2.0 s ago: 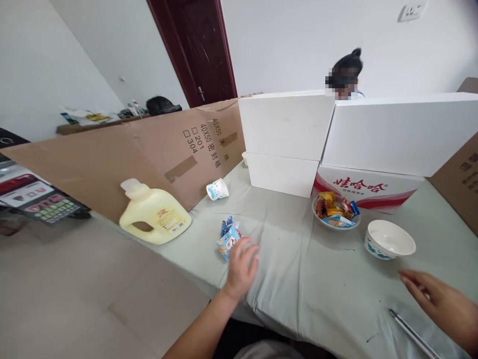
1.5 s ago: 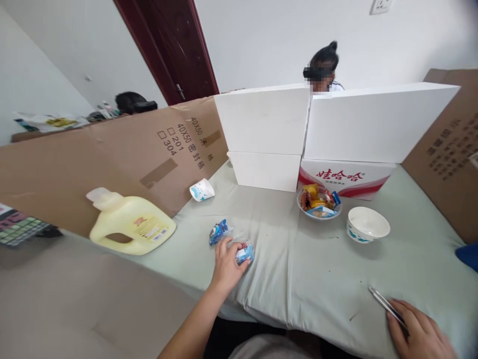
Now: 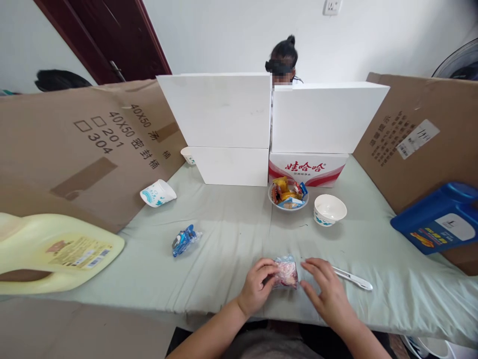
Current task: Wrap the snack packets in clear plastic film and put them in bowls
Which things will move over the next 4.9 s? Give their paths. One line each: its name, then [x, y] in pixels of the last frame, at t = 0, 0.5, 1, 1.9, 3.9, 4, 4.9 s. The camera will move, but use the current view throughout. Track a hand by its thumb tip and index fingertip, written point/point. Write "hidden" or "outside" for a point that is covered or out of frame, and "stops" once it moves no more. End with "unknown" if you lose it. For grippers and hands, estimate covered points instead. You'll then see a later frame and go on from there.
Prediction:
light blue and red snack packets: [286, 272] [266, 277] [270, 279] [281, 281] hidden hidden [287, 184]
clear plastic film: [286, 271] [283, 277] [281, 281] [273, 297] [277, 257] [278, 257] [256, 270]
left hand: [275, 275]/[280, 272] [226, 269]/[227, 268] [258, 272]/[264, 272] [272, 297]/[287, 272] unknown
right hand: [304, 280]/[302, 264] [329, 281]/[328, 279] [295, 276]/[290, 269] [287, 268]/[279, 266] [288, 265]/[283, 266] [289, 264]/[284, 265] [292, 265]/[286, 266]

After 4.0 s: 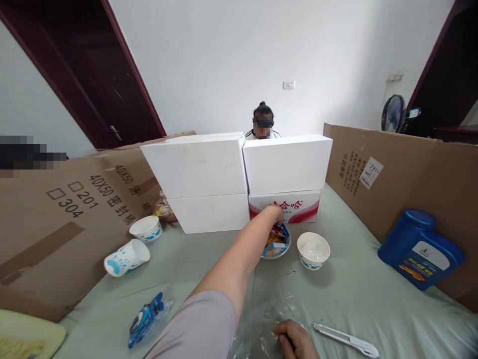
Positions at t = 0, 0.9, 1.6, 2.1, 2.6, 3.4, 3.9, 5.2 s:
light blue and red snack packets: hidden [269, 226] [265, 241] [271, 227] [266, 231] stops
clear plastic film: [265, 324] [237, 351] [239, 354] [247, 357] outside [262, 355] [270, 346] [271, 330]
left hand: [289, 208]/[285, 204] [270, 226]/[268, 215] [269, 229]/[266, 226] [275, 222]/[273, 215] [256, 334]/[258, 304] [231, 358]/[237, 330] outside [235, 313]/[239, 301]
right hand: [279, 334]/[275, 336] [282, 334]/[275, 337] [281, 339]/[274, 339] [282, 338]/[274, 338] outside/[268, 322] outside/[282, 343] outside [319, 343]/[298, 323]

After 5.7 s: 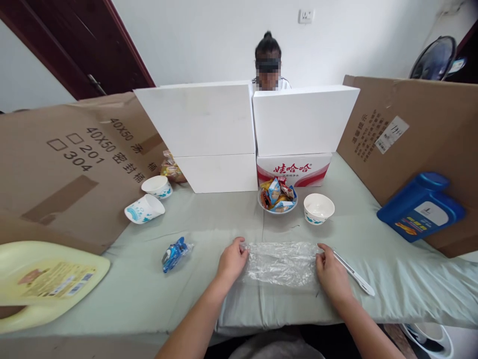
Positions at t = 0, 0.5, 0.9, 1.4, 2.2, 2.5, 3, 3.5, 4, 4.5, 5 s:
clear plastic film: [281, 263] [278, 264] [281, 266] [281, 266] [280, 272] [280, 267] [281, 266] [280, 266] [295, 297] [294, 275] [292, 273]
left hand: [245, 251]/[245, 241] [242, 251]/[239, 240] [275, 269]/[277, 254] [279, 288]/[279, 255] [236, 285]/[245, 287] [240, 260]/[243, 254] [244, 255]/[246, 251] [279, 286]/[273, 255] [294, 315]/[294, 293] [290, 326]/[286, 271] [286, 311]/[293, 293]
right hand: [319, 255]/[318, 246] [315, 252]/[316, 247] [316, 253]/[317, 247] [288, 274]/[286, 249] [322, 304]/[314, 293] [319, 266]/[314, 264] [318, 261]/[316, 255] [283, 294]/[284, 258] [331, 326]/[319, 316] [302, 264]/[297, 263] [298, 256]/[297, 258]

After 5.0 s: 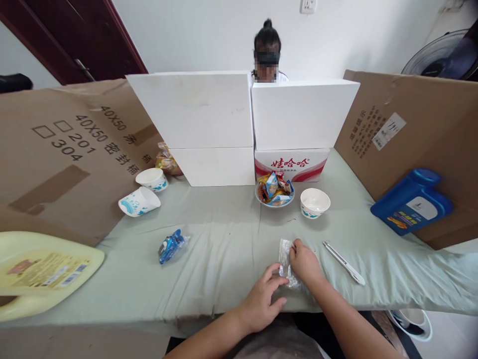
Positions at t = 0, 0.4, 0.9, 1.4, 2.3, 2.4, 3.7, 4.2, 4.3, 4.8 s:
clear plastic film: [288, 264] [290, 267] [294, 267] [293, 269] [290, 257] [292, 256] [311, 204] hidden hidden hidden
white utility knife: [344, 263] [344, 263] [344, 263] [344, 263] [344, 263] [344, 263] [344, 263] [344, 263] [344, 263] [339, 255]
left hand: [281, 300]/[288, 283] [289, 266]/[289, 264] [291, 270]/[298, 260] [290, 274]/[298, 263] [287, 264]/[287, 261] [287, 264]/[287, 259] [277, 253]/[282, 253] [280, 254]/[285, 253] [281, 256]/[285, 253] [182, 246]/[177, 234]
right hand: [294, 248]/[293, 250] [298, 251]/[299, 249] [298, 304]/[300, 307] [298, 294]/[291, 292] [293, 247]/[295, 250] [298, 244]/[301, 246] [316, 211]/[309, 206] unknown

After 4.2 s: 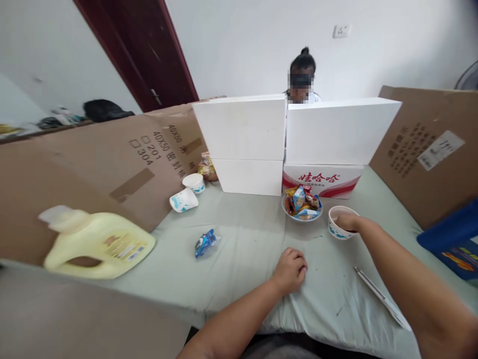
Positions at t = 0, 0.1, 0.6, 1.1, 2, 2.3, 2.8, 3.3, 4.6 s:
blue cookie packet: [205, 242] [205, 242] [211, 240] [294, 262] [298, 270] [297, 269] [298, 273] [304, 273] [304, 284]
clear plastic film: [209, 243] [209, 243] [214, 239] [295, 261] [299, 269] [298, 268] [304, 274] [320, 275] [304, 282]
white utility knife: [382, 297] [382, 297] [373, 285] [369, 286] [322, 277] [359, 289] [374, 302] stops
left hand: [304, 270]/[310, 270] [305, 272]/[310, 270] [214, 244]/[211, 232] [288, 264]/[290, 255] [289, 274]/[294, 262] [292, 274]/[293, 261] [279, 265]/[281, 265] [285, 273]/[294, 268] [287, 287]/[292, 290]

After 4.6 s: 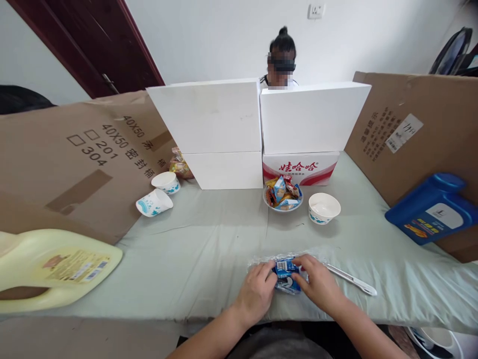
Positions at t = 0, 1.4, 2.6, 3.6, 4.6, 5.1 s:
blue cookie packet: [288, 274] [280, 190] [286, 196] stops
clear plastic film: [288, 272] [299, 277] [268, 272] [275, 276] [282, 262] [290, 263]
left hand: [271, 279]/[277, 281] [278, 285]/[284, 274] [256, 264]/[253, 247] [233, 312]/[241, 316] [247, 254]/[243, 237] [288, 282]/[291, 254]
right hand: [295, 273]/[291, 266] [290, 198]/[276, 190] [285, 291]/[279, 261] [314, 321]/[303, 307] [322, 255]/[321, 246] [329, 249]/[329, 241]

